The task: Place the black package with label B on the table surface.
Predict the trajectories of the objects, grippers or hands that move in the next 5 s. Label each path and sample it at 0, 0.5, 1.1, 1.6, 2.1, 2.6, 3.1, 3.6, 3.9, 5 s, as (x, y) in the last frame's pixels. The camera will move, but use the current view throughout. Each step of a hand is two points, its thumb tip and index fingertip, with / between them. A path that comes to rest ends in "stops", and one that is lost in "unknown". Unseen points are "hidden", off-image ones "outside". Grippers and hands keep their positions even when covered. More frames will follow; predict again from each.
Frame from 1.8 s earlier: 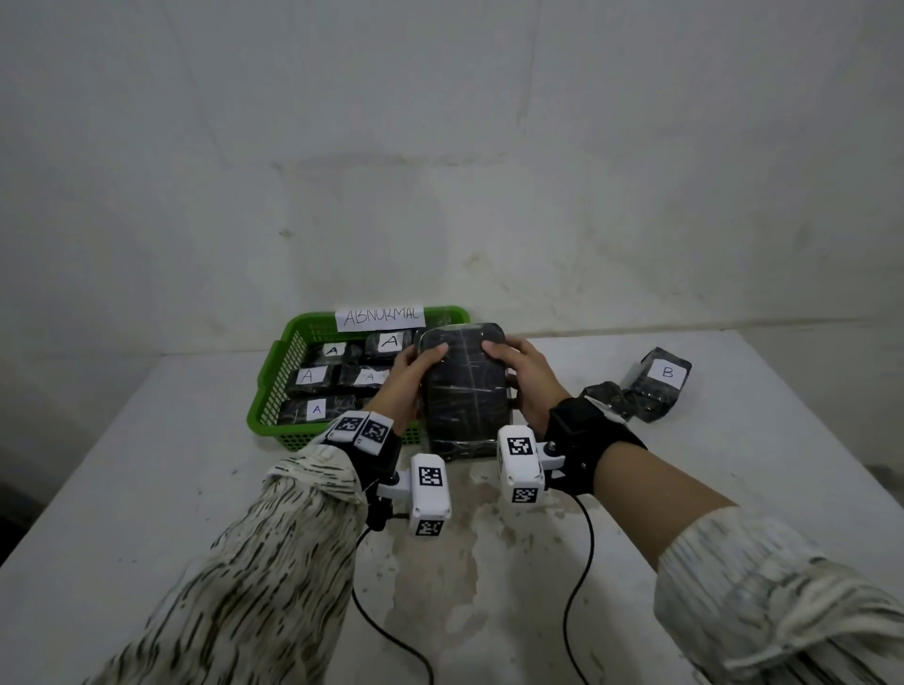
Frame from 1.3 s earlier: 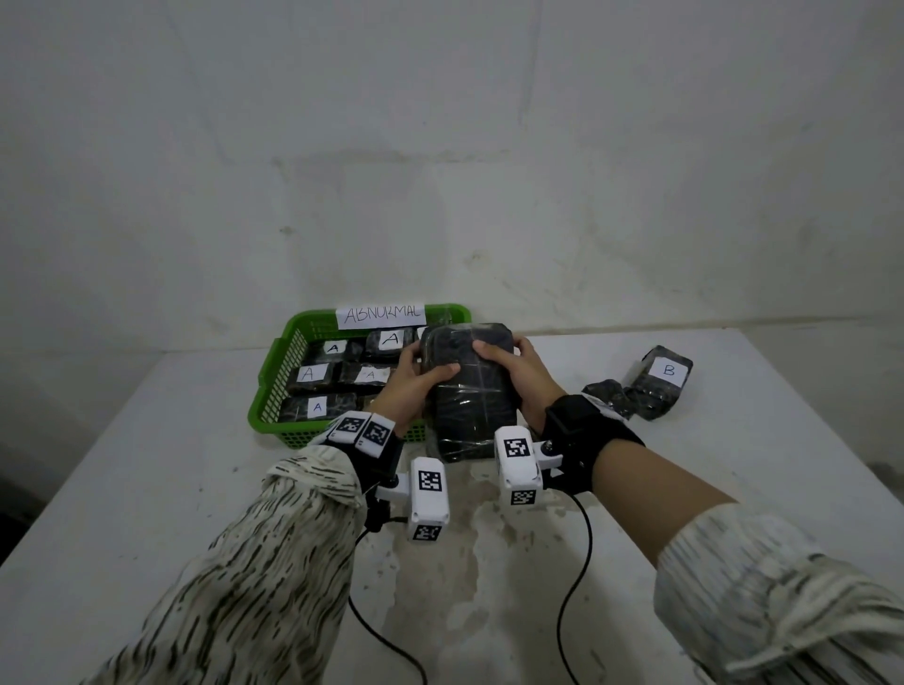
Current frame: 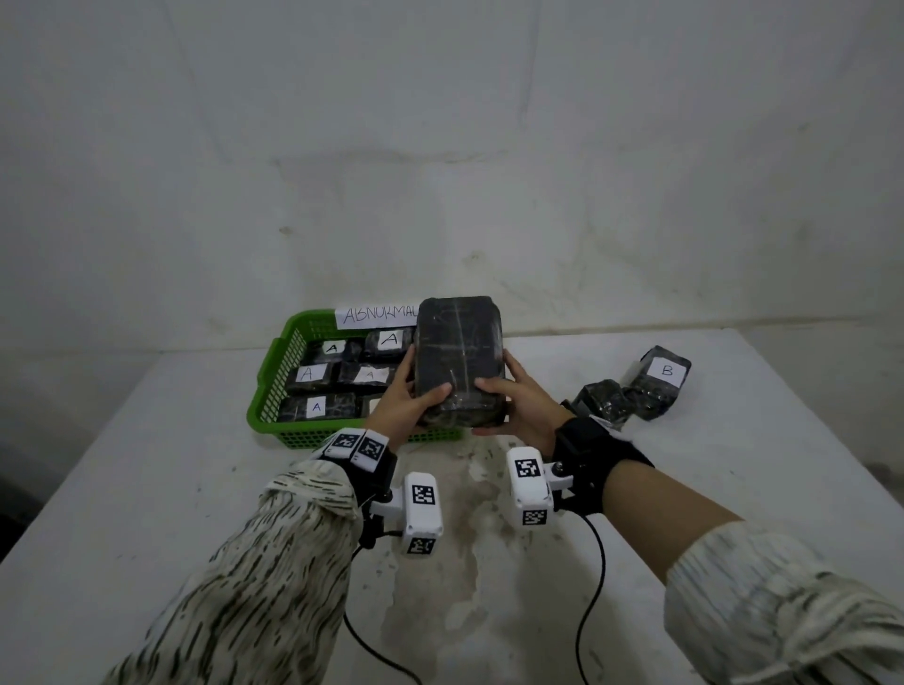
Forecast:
large flat black package labeled B: (459, 362) (462, 354) (458, 363) (463, 367) (464, 368) (473, 373) (484, 378) (462, 386) (470, 388) (468, 351)
left hand: (452, 389)/(418, 342) (456, 357)/(448, 339) (467, 358)/(427, 343) (472, 345)/(424, 330) (465, 334)/(424, 314) (463, 326)/(439, 319) (444, 337)/(450, 338) (463, 343)/(448, 313) (465, 350)/(458, 312) (461, 375)/(446, 326)
right hand: (469, 387)/(482, 352) (469, 391)/(473, 354) (467, 394)/(469, 362) (471, 364)/(468, 356) (473, 346)/(468, 354) (494, 333)/(460, 352) (515, 329)/(520, 322) (474, 330)/(462, 338) (470, 342)/(474, 332) (461, 392)/(493, 328)

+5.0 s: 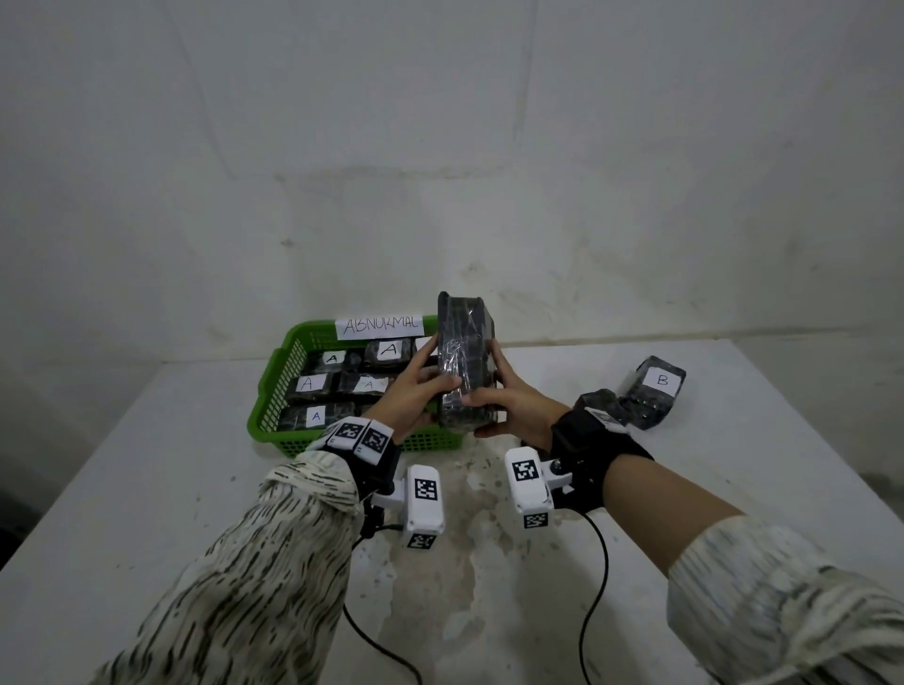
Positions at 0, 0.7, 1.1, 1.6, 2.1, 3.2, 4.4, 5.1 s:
large flat black package labeled B: (465, 360) (478, 361) (462, 364) (456, 349) (459, 349) (454, 355) (447, 342) (482, 356)
left hand: (458, 384)/(444, 336) (470, 351)/(462, 325) (460, 345)/(440, 332) (463, 361)/(444, 319) (387, 315)/(423, 322) (451, 339)/(449, 330) (445, 329)/(443, 318) (429, 353)/(410, 327)
right hand: (458, 400)/(490, 338) (484, 335)/(465, 347) (466, 354)/(456, 344) (471, 362)/(465, 340) (458, 389)/(470, 319) (452, 341)/(464, 339) (456, 372)/(455, 322) (525, 352)/(504, 354)

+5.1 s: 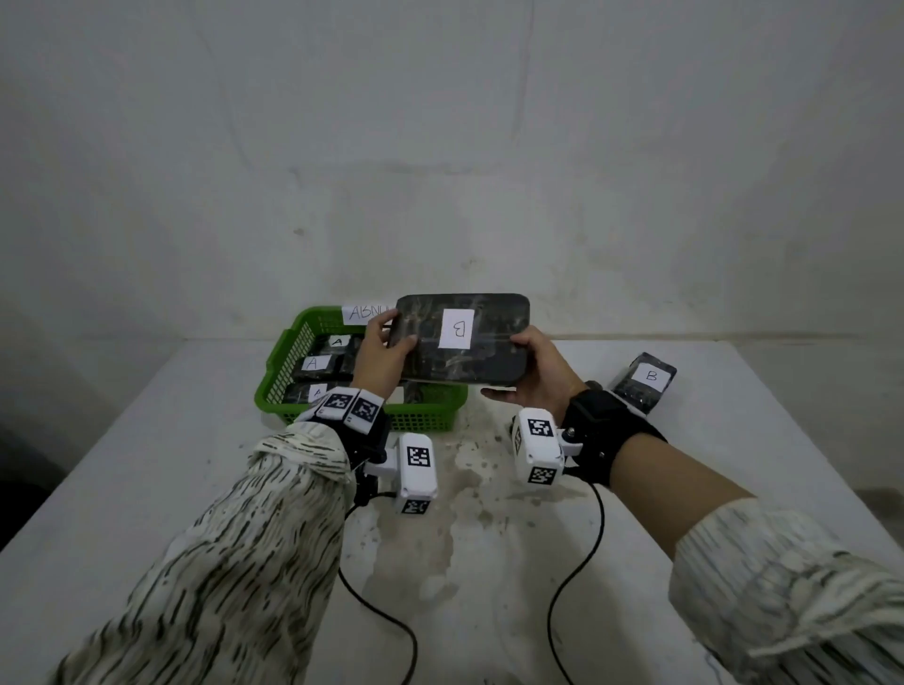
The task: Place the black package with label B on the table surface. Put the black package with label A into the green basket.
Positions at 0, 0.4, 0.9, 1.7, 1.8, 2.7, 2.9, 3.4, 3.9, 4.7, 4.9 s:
large flat black package labeled B: (460, 338) (434, 420) (393, 414) (326, 451) (325, 450) (335, 444) (335, 444) (335, 444) (335, 444) hidden hidden
small black package with red A label: (585, 396) (585, 396) (585, 396) (585, 396) (585, 396) (585, 396) (585, 396) (577, 385) (502, 378) (465, 379) (457, 374)
left hand: (417, 335)/(402, 311) (426, 371)/(418, 339) (363, 394)/(364, 373) (297, 467)/(302, 461) (296, 468)/(301, 460) (450, 418)/(437, 383) (486, 422)/(463, 383) (495, 429)/(465, 385) (481, 353)/(473, 345) (447, 361)/(451, 348) (446, 362)/(449, 341)
right hand: (507, 338)/(488, 340) (449, 377)/(442, 354) (416, 422)/(429, 409) (406, 467)/(395, 462) (405, 466)/(392, 464) (518, 419)/(540, 392) (546, 418)/(569, 379) (568, 373)/(568, 360) (515, 358)/(505, 341) (474, 366)/(480, 367) (464, 368)/(473, 364)

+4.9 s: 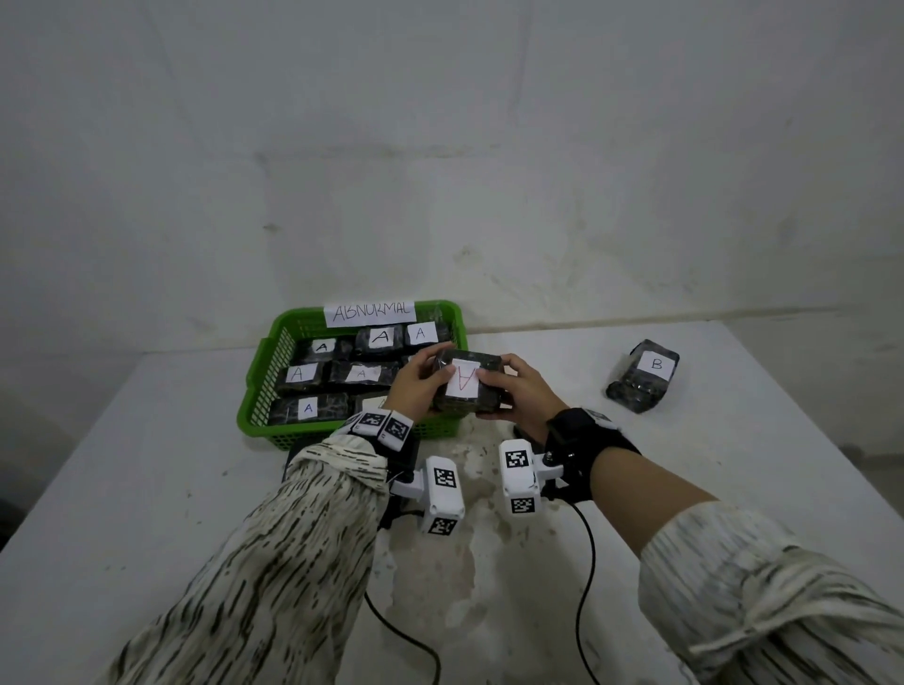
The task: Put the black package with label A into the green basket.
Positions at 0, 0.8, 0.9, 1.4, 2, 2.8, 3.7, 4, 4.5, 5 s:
small black package with red A label: (468, 381) (471, 370) (467, 376) (471, 387) (460, 382) (458, 380) (448, 371) (445, 372) stops
left hand: (454, 369)/(455, 345) (456, 367)/(449, 349) (455, 369)/(455, 347) (460, 372)/(463, 349) (432, 348)/(440, 357) (452, 366)/(439, 354) (447, 379)/(439, 345) (439, 379)/(414, 352) (433, 348)/(436, 353) (442, 368)/(433, 355)
right hand: (474, 374)/(484, 370) (459, 380)/(464, 368) (463, 370)/(463, 370) (468, 357)/(460, 365) (473, 366)/(475, 366) (456, 357)/(464, 364) (452, 387)/(458, 352) (444, 380)/(461, 347) (453, 354)/(472, 359) (449, 372)/(470, 358)

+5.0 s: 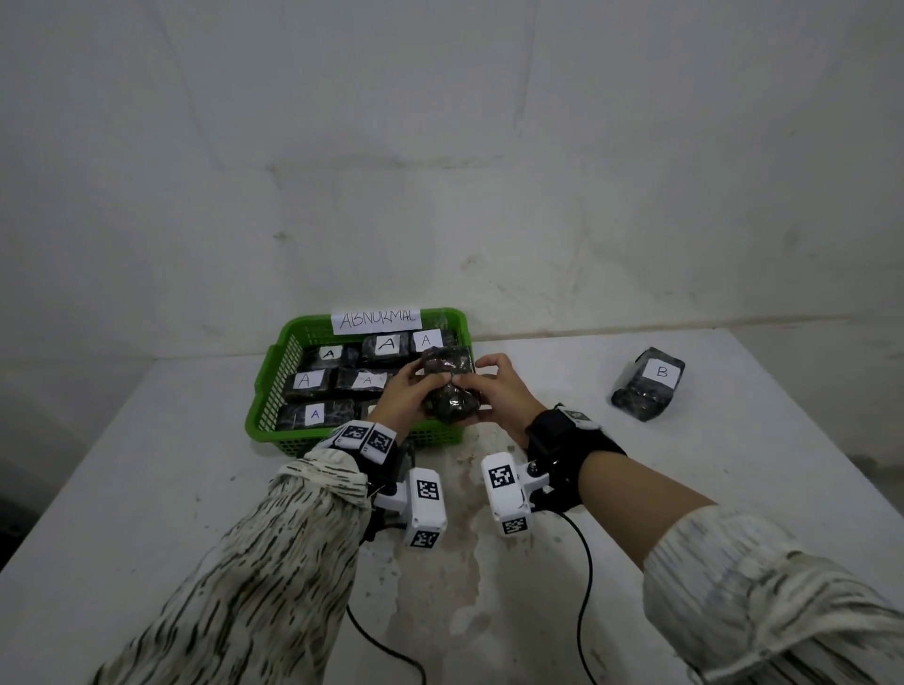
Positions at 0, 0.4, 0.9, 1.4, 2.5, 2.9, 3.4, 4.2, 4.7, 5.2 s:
left hand: (447, 375)/(438, 363) (443, 384)/(436, 362) (422, 365)/(435, 367) (449, 376)/(455, 375) (448, 373)/(428, 363) (429, 393)/(418, 367) (440, 373)/(438, 356) (440, 366)/(431, 349) (430, 354)/(447, 363) (450, 371)/(453, 358)
right hand: (454, 379)/(474, 365) (446, 397)/(462, 368) (474, 367)/(466, 349) (453, 358)/(447, 369) (444, 403)/(460, 360) (461, 364)/(461, 363) (446, 376)/(443, 381) (442, 395)/(441, 368) (448, 361)/(445, 381) (445, 372)/(444, 382)

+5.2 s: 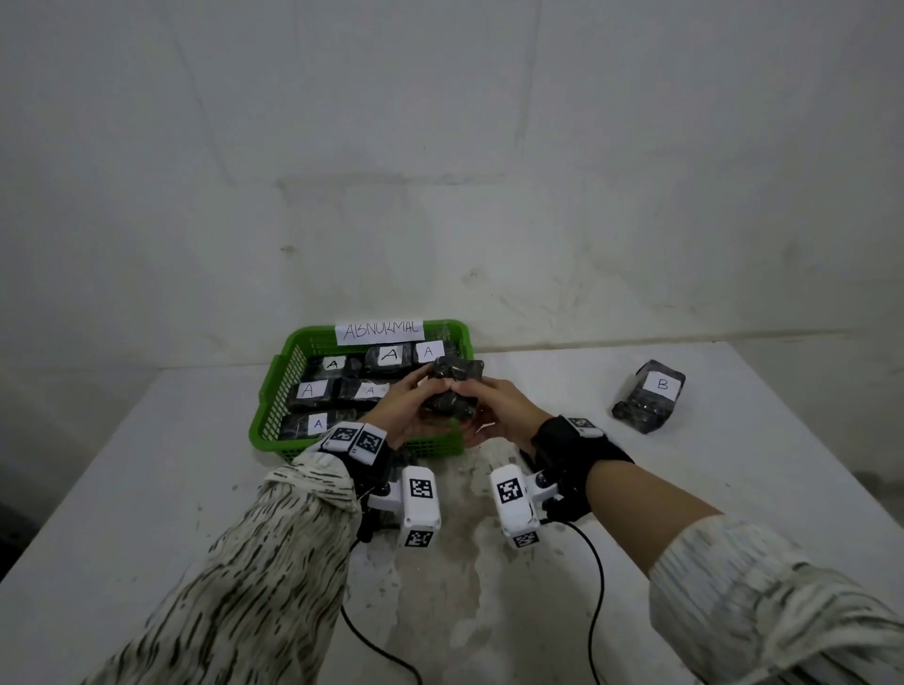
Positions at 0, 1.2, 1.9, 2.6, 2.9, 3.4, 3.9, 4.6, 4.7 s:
small black package with red A label: (452, 387) (463, 383) (452, 403) (445, 390) (438, 405) (430, 401) (431, 406) (432, 413) (431, 415)
left hand: (452, 382)/(455, 369) (451, 366)/(433, 370) (441, 383)/(420, 371) (406, 417)/(397, 410) (399, 434)/(392, 422) stops
right hand: (448, 383)/(447, 392) (467, 369)/(454, 382) (470, 362)/(440, 420) (453, 381)/(473, 387) (445, 391)/(469, 388) (445, 382)/(459, 381) (446, 389)/(452, 384) (448, 399)/(455, 401) (449, 403)/(457, 384)

